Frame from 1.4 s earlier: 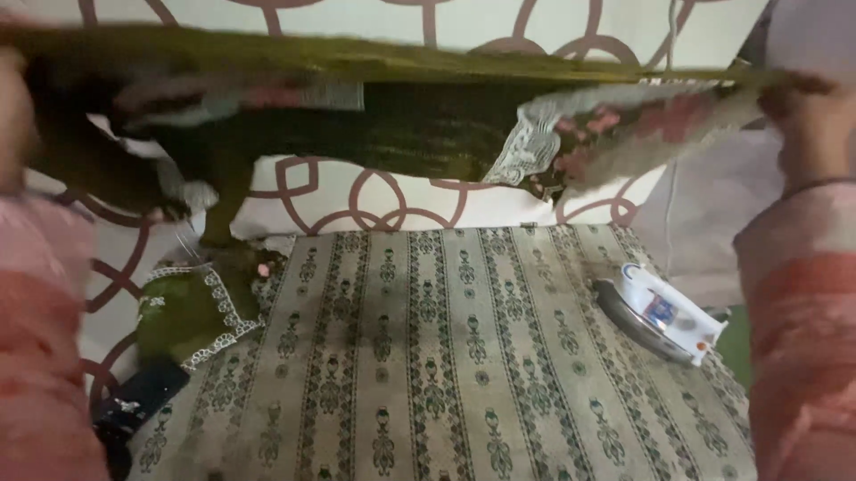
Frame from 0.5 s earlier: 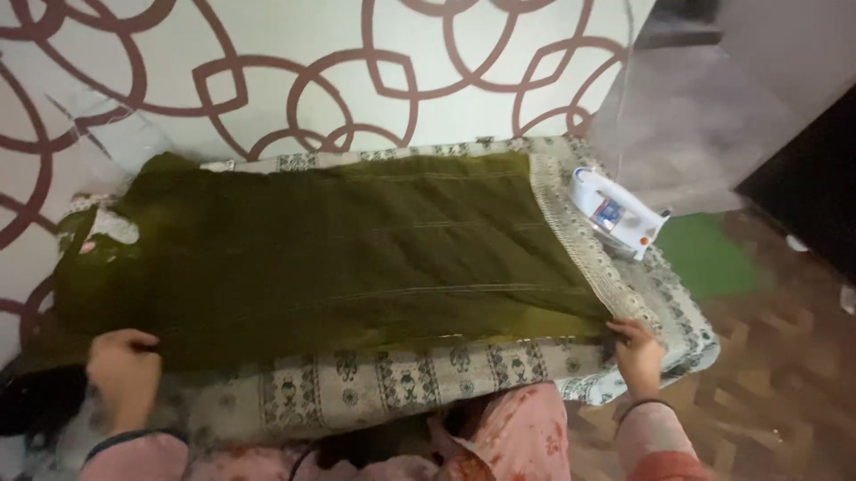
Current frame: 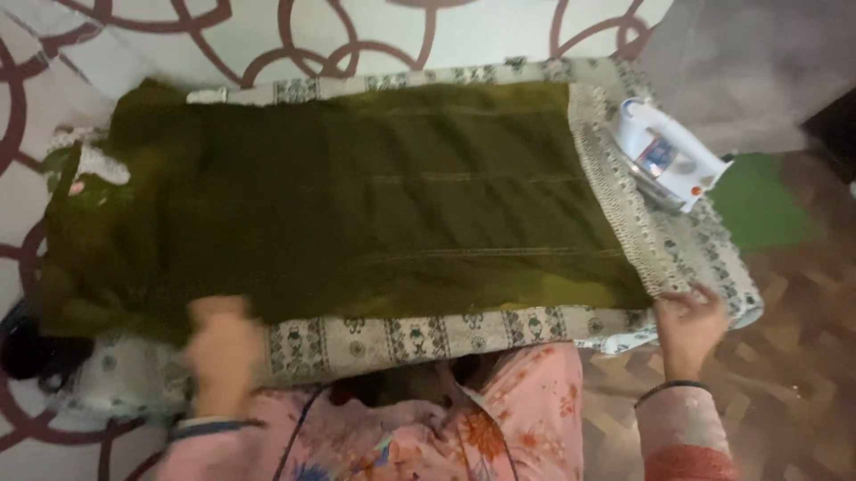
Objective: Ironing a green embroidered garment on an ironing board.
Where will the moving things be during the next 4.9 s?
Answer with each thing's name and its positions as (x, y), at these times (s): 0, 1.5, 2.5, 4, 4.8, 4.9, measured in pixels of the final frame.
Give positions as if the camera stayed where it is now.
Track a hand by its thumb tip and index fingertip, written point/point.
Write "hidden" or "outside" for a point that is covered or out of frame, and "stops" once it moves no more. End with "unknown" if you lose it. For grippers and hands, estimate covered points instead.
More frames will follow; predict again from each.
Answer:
green embroidered garment: (361, 207) (361, 197) (363, 222) (323, 220) (354, 215) (354, 215)
white corded iron: (666, 158) (666, 158) (362, 334) (17, 390) (142, 336) (177, 325)
left hand: (253, 324)/(247, 307) (332, 345)/(331, 312) (202, 335)/(187, 352) (130, 366)/(124, 386) (214, 307)/(206, 301) (239, 302)/(231, 294)
right hand: (662, 302)/(672, 286) (650, 239)/(702, 217) (426, 324)/(440, 288) (201, 363)/(213, 322) (444, 293)/(459, 251) (459, 292)/(473, 253)

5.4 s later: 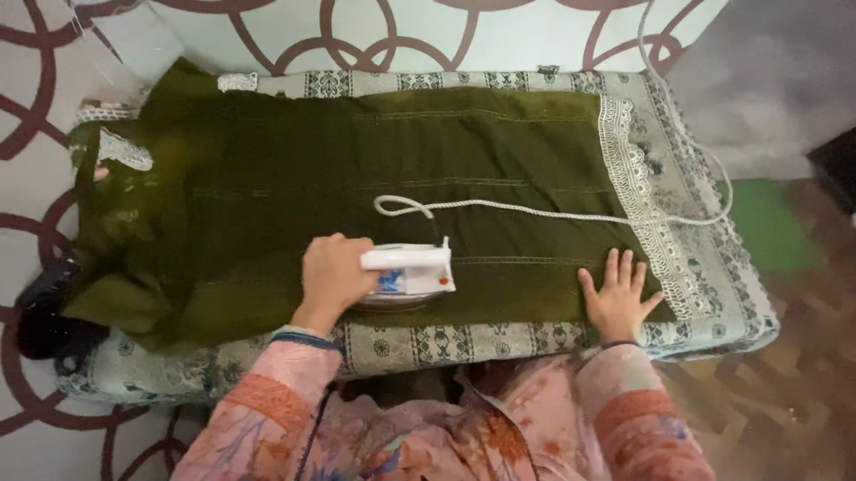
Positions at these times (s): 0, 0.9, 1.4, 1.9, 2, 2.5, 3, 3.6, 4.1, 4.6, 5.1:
green embroidered garment: (374, 207) (374, 207) (393, 204) (413, 186) (425, 187) (480, 175) (482, 177) (500, 182) (539, 172) (554, 129) (554, 129)
white corded iron: (392, 274) (352, 276) (473, 267) (522, 259) (540, 259) (593, 254) (668, 238) (570, 261) (686, 263) (699, 271) (703, 275)
left hand: (382, 269)/(370, 263) (330, 273)/(315, 265) (464, 270)/(447, 263) (515, 265)/(494, 254) (531, 264)/(510, 251) (587, 263)/(564, 247) (657, 241)/(634, 225) (562, 264)/(544, 252) (671, 263)/(665, 249) (588, 225)/(596, 191) (766, 159)/(821, 117)
right hand: (581, 275)/(615, 250) (632, 258)/(675, 248) (635, 257)/(696, 238) (653, 240)/(673, 239) (664, 236)/(684, 239) (694, 223)/(708, 232) (694, 271)/(709, 265) (730, 279)/(732, 287) (749, 280)/(747, 286) (680, 277)/(694, 256) (675, 288)/(688, 269)

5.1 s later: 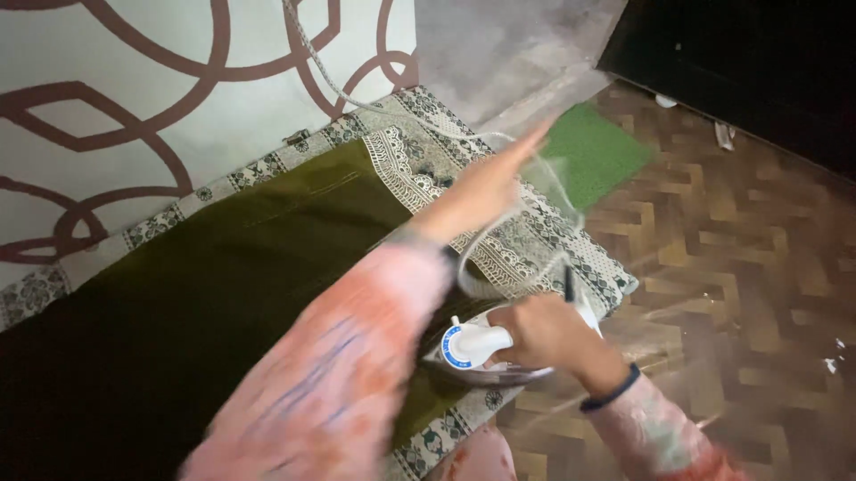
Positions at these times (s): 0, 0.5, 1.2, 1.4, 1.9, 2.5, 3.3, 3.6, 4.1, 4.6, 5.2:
green embroidered garment: (201, 334) (201, 334) (332, 268) (336, 287) (328, 299) outside stops
white corded iron: (508, 341) (539, 336) (544, 327) (541, 326) (465, 285) (386, 207) (472, 361) (362, 309) (344, 276) (410, 388) outside
left hand: (509, 190)/(529, 138) (332, 163)/(325, 146) (322, 119)/(318, 104) (322, 140)/(314, 129) (306, 117)/(300, 115) (295, 266)/(287, 237) outside/(221, 465) outside/(214, 467) outside/(220, 470) outside outside
right hand: (493, 363)/(497, 333) (527, 365)/(529, 353) (540, 339)/(532, 333) (539, 339)/(531, 324) (449, 286)/(468, 272) (375, 185)/(379, 178) (483, 364)/(481, 341) (358, 300)/(371, 283) (342, 254)/(349, 249) (415, 380)/(411, 364) outside/(196, 479)

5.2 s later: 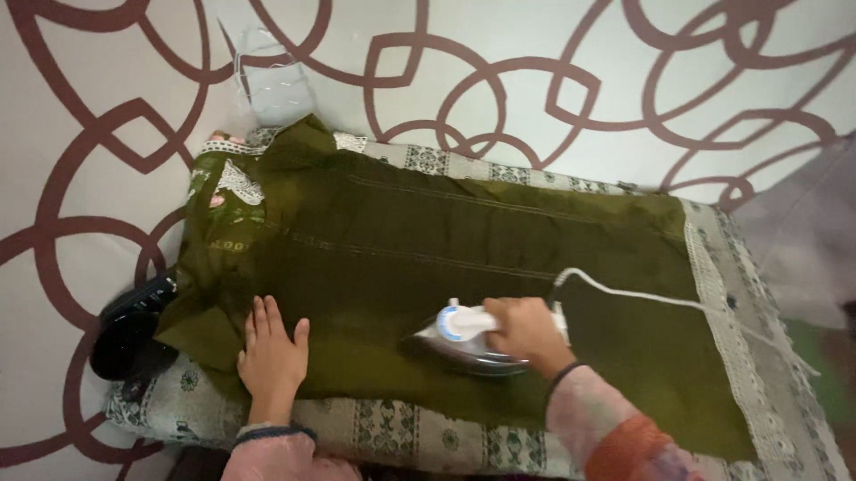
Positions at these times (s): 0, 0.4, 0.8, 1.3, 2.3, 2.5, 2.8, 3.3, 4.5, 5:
green embroidered garment: (448, 274) (448, 274) (448, 274) (448, 274) (448, 301) (447, 290) (444, 295) (445, 286) (439, 272) (439, 272)
white corded iron: (484, 337) (415, 279) (402, 280) (517, 374) (483, 391) (449, 382) (381, 387) (311, 352) (575, 396) (409, 309)
left hand: (302, 318)/(263, 295) (307, 322)/(266, 299) (305, 324)/(264, 301) (306, 321)/(266, 298) (274, 415)/(287, 392) (271, 419)/(285, 393) (270, 418)/(283, 388) (263, 403)/(264, 391) (258, 388)/(255, 372) (318, 294)/(308, 271)
right hand: (490, 334)/(492, 317) (415, 272)/(423, 262) (406, 268)/(402, 258) (529, 385)/(516, 361) (500, 387)/(485, 374) (457, 382)/(446, 372) (373, 388)/(374, 371) (291, 335)/(301, 324) (582, 391)/(575, 375) (409, 302)/(415, 294)

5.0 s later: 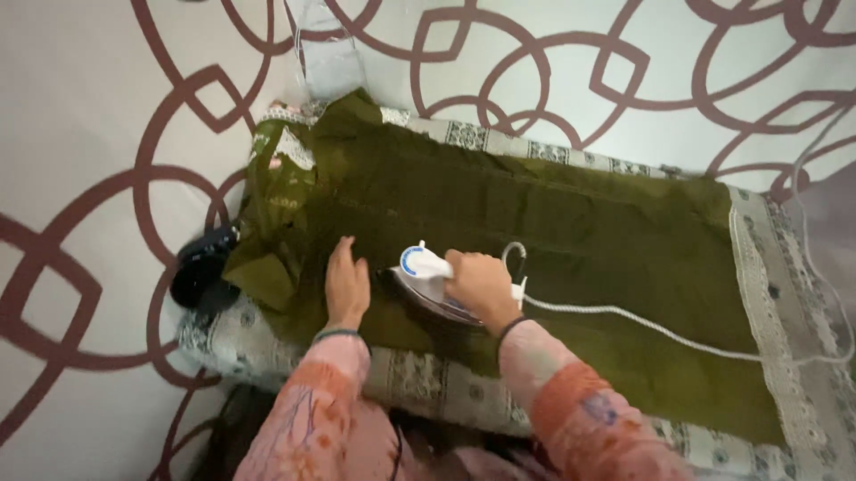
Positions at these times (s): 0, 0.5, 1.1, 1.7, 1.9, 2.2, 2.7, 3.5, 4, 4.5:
white corded iron: (448, 285) (430, 215) (557, 361) (493, 222) (490, 225) (538, 317) (451, 239) (526, 336) (546, 282) (526, 229)
left hand: (362, 265)/(354, 242) (380, 269)/(351, 240) (382, 271)/(355, 239) (431, 280)/(402, 251) (427, 283)/(400, 254) (383, 261)/(366, 235) (374, 258)/(360, 227) (374, 261)/(360, 232) (468, 270)/(447, 238) (469, 266)/(449, 235)
right hand: (448, 278)/(455, 271) (425, 199)/(435, 194) (560, 362)/(551, 350) (493, 209)/(504, 204) (494, 218)/(497, 214) (548, 323)/(533, 303) (444, 237)/(454, 228) (534, 332)/(529, 321) (538, 268)/(552, 264) (532, 215)/(534, 213)

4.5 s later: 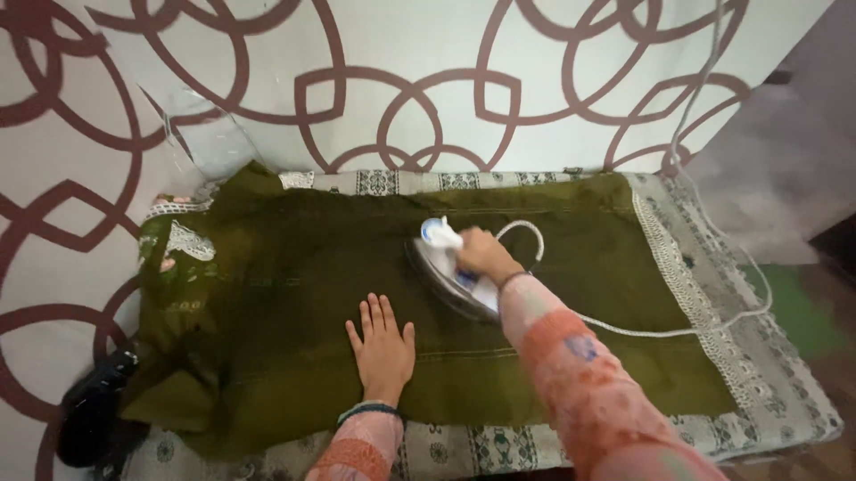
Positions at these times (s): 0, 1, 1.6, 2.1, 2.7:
white corded iron: (457, 267) (540, 255) (609, 357) (643, 312) (654, 249)
left hand: (407, 323)/(379, 295) (465, 313)/(435, 284) stops
right hand: (458, 252)/(462, 249) (538, 240)/(549, 236) (622, 354)/(612, 338) (650, 299)/(658, 294) (662, 228)/(673, 228)

